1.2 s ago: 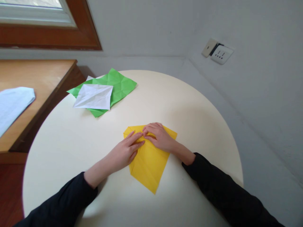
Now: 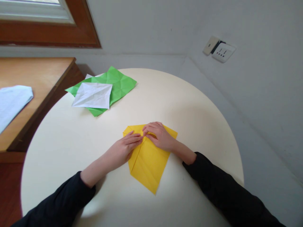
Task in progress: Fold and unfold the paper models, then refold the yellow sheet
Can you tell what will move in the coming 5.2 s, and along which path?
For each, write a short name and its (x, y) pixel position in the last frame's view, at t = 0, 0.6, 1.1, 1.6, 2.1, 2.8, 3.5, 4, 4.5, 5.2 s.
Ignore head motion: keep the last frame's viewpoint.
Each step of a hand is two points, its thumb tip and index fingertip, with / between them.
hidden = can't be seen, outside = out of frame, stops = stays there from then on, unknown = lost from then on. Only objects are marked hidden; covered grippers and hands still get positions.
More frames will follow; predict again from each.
yellow folded paper sheet: (150, 154) (150, 154) (151, 153) (152, 148) (152, 148) (152, 147) (151, 147) (152, 146) (154, 143) (154, 136)
left hand: (135, 146)/(145, 143) (131, 147)/(144, 142) (132, 151)/(145, 142) (142, 162)/(145, 141) (128, 152)/(144, 141) (125, 138)/(134, 134) (122, 132)/(128, 130) (123, 133)/(128, 131) (127, 138)/(129, 136) (134, 144)/(137, 141)
right hand: (147, 134)/(144, 137) (148, 134)/(145, 137) (153, 132)/(146, 136) (152, 143)/(141, 142) (153, 142)/(141, 141) (153, 141)/(141, 140) (153, 141)/(141, 140) (154, 140)/(142, 139) (156, 138)/(143, 138) (159, 139)/(147, 136)

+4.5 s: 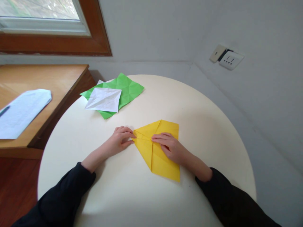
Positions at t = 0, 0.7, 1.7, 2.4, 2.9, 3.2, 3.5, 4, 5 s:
yellow folded paper sheet: (160, 148) (161, 140) (161, 141) (161, 141) (164, 144) (165, 145) (166, 146) (168, 143) (167, 141)
left hand: (134, 141)/(135, 139) (141, 147)/(143, 145) (140, 148)/(145, 144) (143, 148)/(147, 145) (142, 147)/(146, 145) (141, 146)/(145, 144) (143, 145)/(145, 146) (143, 141)/(143, 145) (141, 139)/(144, 138)
right hand: (162, 143)/(150, 142) (165, 144)/(153, 141) (161, 149)/(152, 141) (162, 146)/(152, 140) (161, 148)/(152, 145) (161, 144)/(152, 146) (161, 148)/(155, 153) (167, 138)/(162, 138) (185, 119)/(182, 117)

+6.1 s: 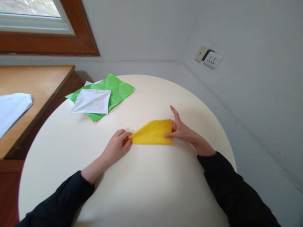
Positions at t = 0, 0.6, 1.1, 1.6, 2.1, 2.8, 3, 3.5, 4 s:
yellow folded paper sheet: (155, 134) (154, 134) (154, 134) (154, 133) (154, 131) (154, 134) (155, 137) (156, 141) (156, 143)
left hand: (131, 138)/(133, 137) (131, 138)/(133, 138) (130, 139)/(132, 142) (130, 139)/(132, 142) (131, 137)/(133, 136) (131, 142)/(134, 134) (131, 144)/(136, 136) (133, 146)/(138, 137) (135, 150)/(140, 139)
right hand: (165, 136)/(171, 107) (162, 136)/(170, 107) (163, 136)/(170, 109) (163, 135)/(163, 120) (168, 127)/(170, 112) (194, 113)/(182, 108) (196, 111)/(185, 108) (194, 112)/(185, 109) (193, 113)/(184, 110)

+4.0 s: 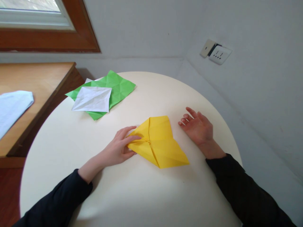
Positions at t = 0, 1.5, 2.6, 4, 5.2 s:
left hand: (136, 149)/(141, 139) (136, 144)/(141, 128) (138, 145)/(142, 134) (128, 141)/(137, 135) (129, 145)/(135, 139)
right hand: (197, 112)/(188, 108) (168, 135)/(164, 122) (155, 150)/(149, 141) (151, 152)/(144, 144) (150, 153)/(143, 142)

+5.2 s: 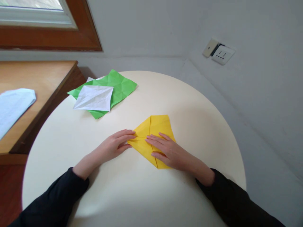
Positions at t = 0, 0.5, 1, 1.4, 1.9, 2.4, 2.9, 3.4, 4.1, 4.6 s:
yellow folded paper sheet: (157, 141) (157, 141) (156, 141) (156, 140) (156, 138) (155, 138) (155, 141) (155, 133) (155, 140) (153, 148)
left hand: (131, 144)/(136, 138) (127, 144)/(137, 139) (126, 143)/(137, 139) (129, 143)/(137, 140) (129, 145)/(137, 140) (137, 144)/(148, 139) (137, 145)/(145, 144) (139, 137)/(140, 138) (135, 130)/(135, 132) (137, 132)/(141, 130)
right hand: (151, 153)/(144, 141) (152, 151)/(144, 140) (149, 157)/(145, 139) (150, 160)/(144, 142) (151, 154)/(144, 139) (148, 156)/(143, 136) (155, 146)/(146, 136) (166, 128)/(163, 115) (161, 141)/(173, 125) (145, 177)/(149, 150)

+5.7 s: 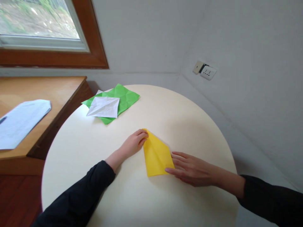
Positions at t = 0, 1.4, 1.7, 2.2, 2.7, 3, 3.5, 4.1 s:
yellow folded paper sheet: (157, 156) (164, 159) (164, 159) (165, 160) (174, 149) (174, 148) (174, 150) (176, 144)
left hand: (146, 139)/(149, 139) (148, 143)/(152, 141) (147, 142)/(152, 141) (147, 142)/(153, 141) (153, 144)/(156, 141) (158, 150)/(160, 143) (159, 155)/(160, 145) (158, 157)/(160, 147)

